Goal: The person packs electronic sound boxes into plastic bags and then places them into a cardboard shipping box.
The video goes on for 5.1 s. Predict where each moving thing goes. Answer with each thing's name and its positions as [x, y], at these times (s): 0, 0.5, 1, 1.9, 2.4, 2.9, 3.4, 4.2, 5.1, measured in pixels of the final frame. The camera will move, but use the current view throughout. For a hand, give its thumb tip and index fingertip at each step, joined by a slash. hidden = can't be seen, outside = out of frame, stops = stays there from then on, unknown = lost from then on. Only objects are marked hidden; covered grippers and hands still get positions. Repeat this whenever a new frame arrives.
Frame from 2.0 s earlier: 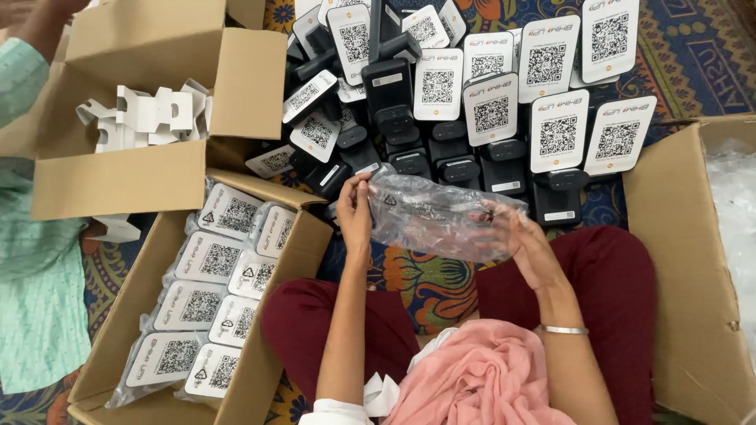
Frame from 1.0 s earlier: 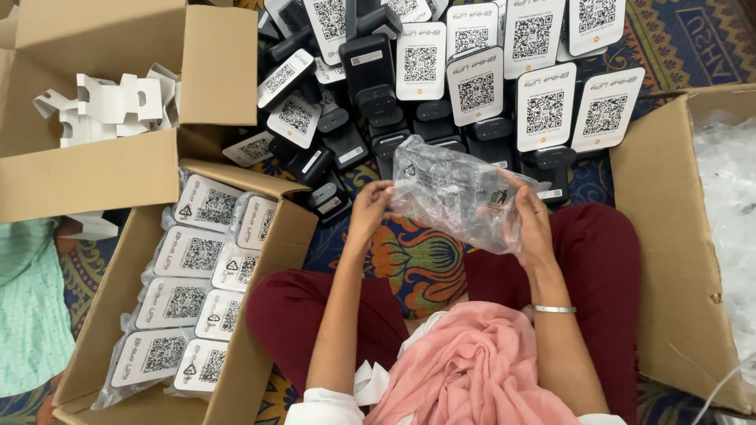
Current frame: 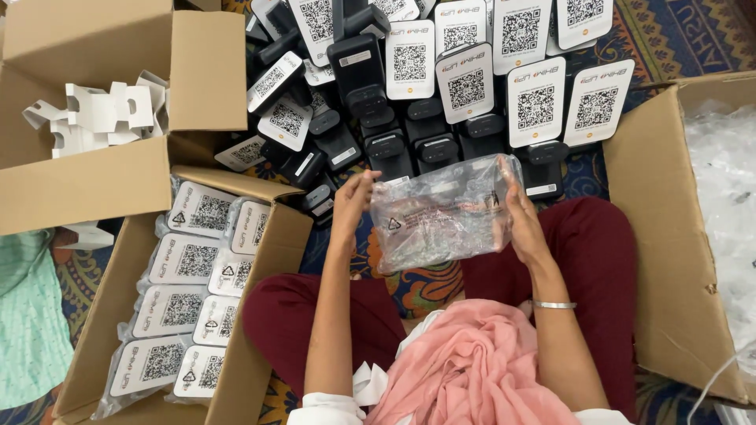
clear plastic bag: [442, 215] [429, 205] [444, 185] [392, 197] [387, 187] [378, 196] [413, 188] [435, 225] [438, 220]
black sound box with white QR panel: [465, 86] [465, 86] [465, 86] [466, 91] [461, 94] [465, 209] [528, 177] [490, 210] [424, 228]
left hand: [361, 171]/[380, 175] [351, 172]/[347, 168] [378, 178]/[361, 164] [392, 186]/[388, 185] [359, 178]/[364, 176] [378, 185]/[374, 173] [389, 179]/[398, 166] [431, 226]/[449, 168] [474, 241]/[487, 187]
right hand: [514, 187]/[501, 163] [507, 191]/[505, 161] [537, 191]/[514, 158] [472, 91]/[510, 39] [471, 96]/[491, 73] [497, 230]/[456, 204] [568, 186]/[544, 173] [533, 186]/[505, 192] [454, 239]/[458, 238]

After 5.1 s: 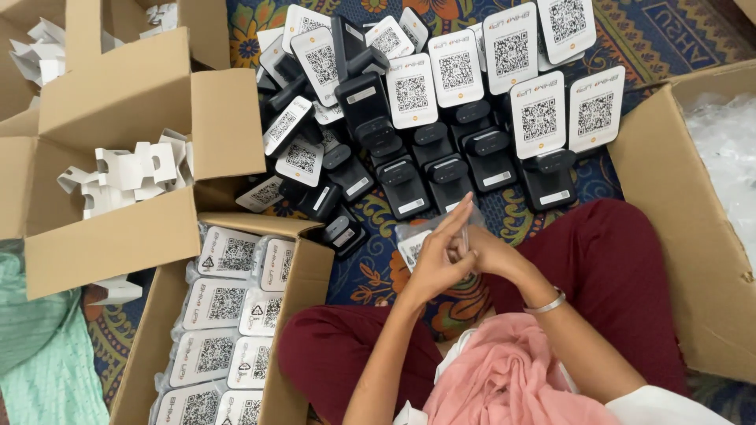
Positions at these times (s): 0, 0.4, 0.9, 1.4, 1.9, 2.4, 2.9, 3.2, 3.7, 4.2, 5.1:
clear plastic bag: [435, 240] [438, 268] [422, 237] [419, 230] [430, 247] [439, 248] [460, 249] [451, 219] [355, 210] [205, 341] [259, 332]
black sound box with white QR panel: [423, 249] [441, 278] [425, 260] [430, 260] [433, 264] [441, 261] [461, 250] [452, 222] [361, 217] [207, 344] [260, 334]
left hand: [472, 257]/[476, 204] [441, 234]/[439, 200] [384, 236]/[400, 218] [371, 251]/[358, 212] [409, 214]/[412, 211] [417, 229]/[401, 202] [453, 229]/[434, 226] [428, 217]/[415, 219] [340, 262]/[315, 242] [159, 381]/[200, 332] [334, 251]/[324, 229]
right hand: [454, 257]/[457, 255] [435, 248]/[437, 249] [467, 206]/[436, 213] [474, 187]/[473, 144] [448, 227]/[442, 223] [429, 222]/[423, 222] [469, 217]/[468, 212] [475, 238]/[472, 231] [380, 245]/[390, 179] [204, 323]/[148, 329] [337, 264]/[311, 252]

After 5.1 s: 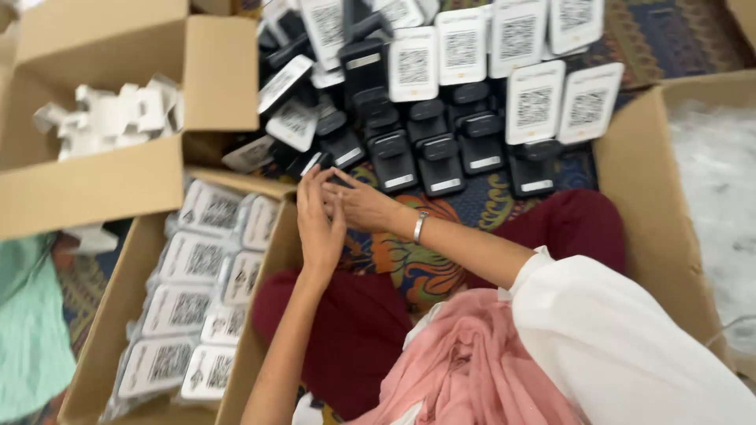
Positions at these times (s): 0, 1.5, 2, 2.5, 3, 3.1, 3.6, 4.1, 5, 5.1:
clear plastic bag: hidden [434, 135] [439, 161] [448, 169] [452, 167] [452, 172] [450, 188] [471, 184] [331, 154] [315, 143]
clear plastic bag: hidden [437, 222] [390, 247] stops
left hand: [336, 195]/[328, 170] [384, 163]/[396, 158] [379, 160]/[395, 154] [367, 168]/[364, 161] [379, 170]/[382, 162] [395, 164]/[384, 165] [395, 166]/[389, 143] [414, 166]/[405, 153] [301, 157]/[301, 149] [282, 160]/[271, 158]
right hand: [334, 215]/[309, 200] [444, 240]/[432, 223] [499, 177]/[478, 189] [525, 173]/[519, 171] [502, 184]/[497, 173] [498, 186]/[491, 175] [520, 180]/[512, 156] [535, 185]/[528, 160] [409, 208]/[414, 193] [372, 216]/[377, 191]

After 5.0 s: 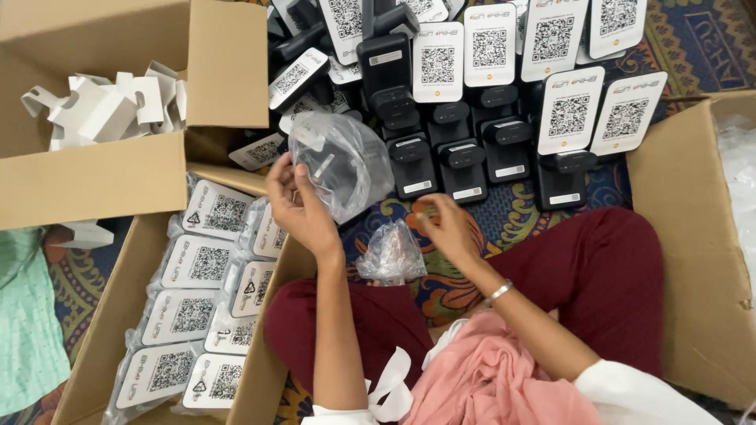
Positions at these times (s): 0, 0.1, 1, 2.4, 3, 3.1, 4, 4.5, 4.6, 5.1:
clear plastic bag: [340, 163] [323, 152] [358, 148] [421, 183] [410, 192] [410, 189] [430, 198] [439, 225] [442, 230] [436, 230]
black sound box with white QR panel: hidden hidden [453, 236] [530, 212] [480, 195] [476, 195] [411, 201] [445, 235] [441, 237] [433, 251]
left hand: [307, 165]/[308, 156] [288, 170]/[276, 167] [352, 167]/[359, 157] [413, 182]/[423, 153] [433, 190]/[449, 152] [423, 204]/[437, 155] [459, 210]/[467, 164] [451, 195]/[455, 162] [437, 184]/[443, 160] [422, 211]/[442, 188]
right hand: [417, 215]/[423, 199] [378, 222]/[384, 196] [437, 241]/[462, 228] [572, 192]/[550, 187] [523, 189]/[504, 186] [517, 196]/[501, 191] [447, 195]/[449, 202] [446, 209]/[448, 213] [432, 204]/[429, 208] [478, 220]/[461, 215]

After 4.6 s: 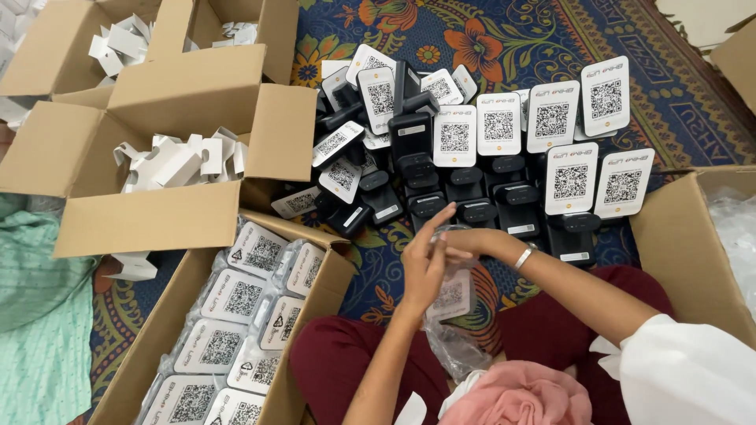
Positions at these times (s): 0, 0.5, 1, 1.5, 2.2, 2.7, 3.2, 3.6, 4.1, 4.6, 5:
clear plastic bag: [450, 281] [444, 279] [445, 270] [434, 270] [441, 279] [449, 293] [447, 266] [468, 219] [318, 246] [152, 401] [206, 383]
black sound box with white QR panel: [450, 294] [442, 303] [445, 296] [438, 299] [442, 295] [449, 298] [447, 268] [470, 226] [322, 254] [156, 406] [210, 388]
left hand: [445, 234]/[450, 213] [432, 260]/[450, 240] [397, 246]/[398, 230] [408, 281]/[397, 261] [424, 251]/[424, 245] [464, 288]/[455, 252] [442, 246]/[425, 246] [438, 230]/[437, 220] [295, 268]/[287, 239] [106, 413]/[149, 377] [186, 389]/[207, 389]
right hand: [441, 259]/[439, 263] [484, 273]/[468, 268] [484, 237]/[482, 233] [448, 276]/[453, 243] [442, 247]/[435, 247] [443, 260]/[440, 266] [482, 265]/[487, 260] [471, 256]/[486, 218] [357, 257]/[361, 191] [206, 368]/[155, 351] [218, 366]/[208, 338]

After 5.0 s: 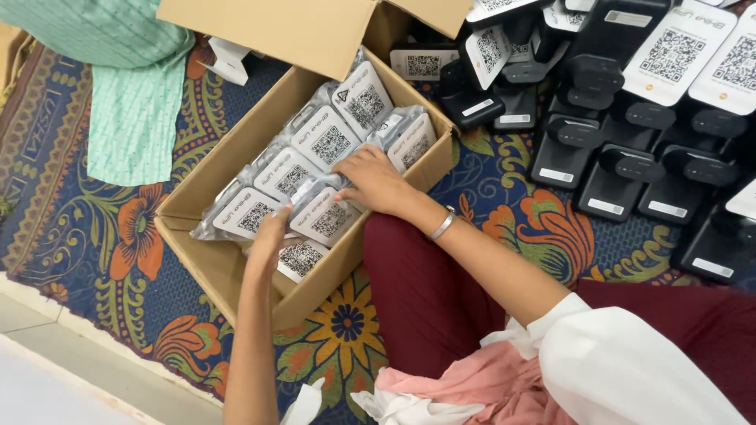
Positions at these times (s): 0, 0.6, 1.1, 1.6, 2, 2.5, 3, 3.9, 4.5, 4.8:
clear plastic bag: [319, 210] [353, 231] stops
black sound box with white QR panel: [323, 216] [359, 235] stops
clear plastic bag: [584, 292] [584, 292] [584, 292] [591, 205] [631, 184] [643, 150] [657, 208] [675, 227] [641, 230] [663, 223]
left hand: [290, 206]/[304, 214] [349, 153]/[345, 137] [500, 258]/[497, 233] [592, 163]/[567, 153] [581, 148]/[574, 141] [580, 131]/[576, 136] [608, 166]/[603, 168] [574, 186]/[600, 151] [567, 156]/[567, 157] [555, 132]/[564, 136]
right hand: [335, 200]/[333, 169] [379, 181]/[368, 153] [545, 276]/[550, 254] [615, 221]/[607, 219] [670, 236]/[660, 226] [706, 247]/[676, 239] [694, 239]/[680, 230] [742, 261]/[747, 222] [723, 264]/[720, 219] [730, 262]/[724, 218]

